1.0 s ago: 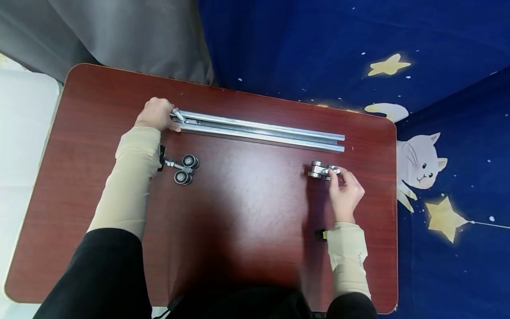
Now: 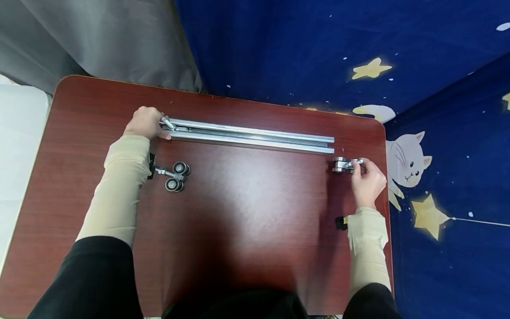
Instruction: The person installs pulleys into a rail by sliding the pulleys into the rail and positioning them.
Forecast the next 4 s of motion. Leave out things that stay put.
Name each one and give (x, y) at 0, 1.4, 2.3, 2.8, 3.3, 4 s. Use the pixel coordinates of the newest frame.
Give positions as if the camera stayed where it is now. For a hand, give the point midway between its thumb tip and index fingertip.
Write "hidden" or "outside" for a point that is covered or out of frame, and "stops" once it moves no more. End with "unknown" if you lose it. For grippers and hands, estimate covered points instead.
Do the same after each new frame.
four-wheel metal pulley with bolt: (344, 165) (337, 147) (320, 144) (313, 143) stops
right hand: (354, 159) (343, 140) (326, 139) (318, 139) (324, 145) (324, 146)

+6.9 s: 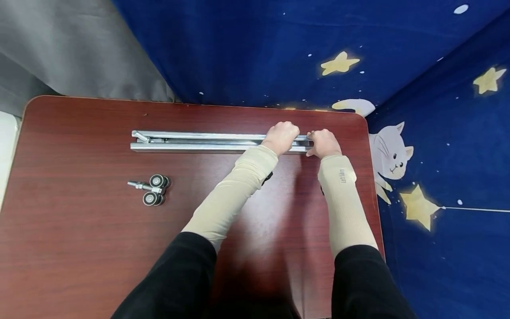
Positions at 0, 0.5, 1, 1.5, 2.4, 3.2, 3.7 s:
left hand: (287, 139) (269, 138) (253, 139) (237, 137) (217, 136) (214, 136) (168, 123)

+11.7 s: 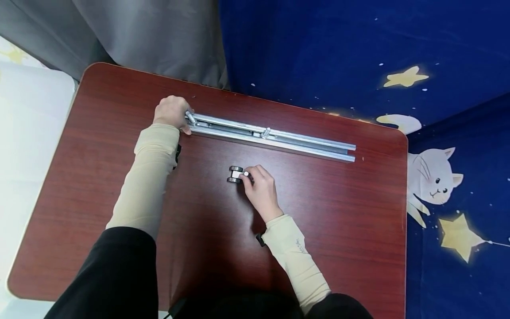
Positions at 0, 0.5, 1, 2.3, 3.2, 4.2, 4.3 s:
four-wheel metal pulley with bolt: (237, 175) (249, 174) (282, 170) (350, 176) (364, 166) (361, 155) (361, 155)
right hand: (238, 174) (253, 171) (288, 166) (363, 172) (377, 161) (370, 147) (371, 147)

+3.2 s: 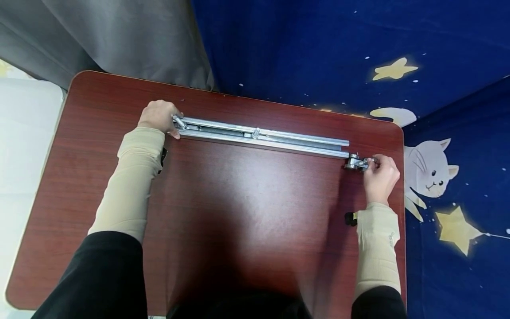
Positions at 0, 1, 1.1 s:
four-wheel metal pulley with bolt: (357, 163) (354, 151) (354, 151)
right hand: (370, 157) (363, 143) (364, 143)

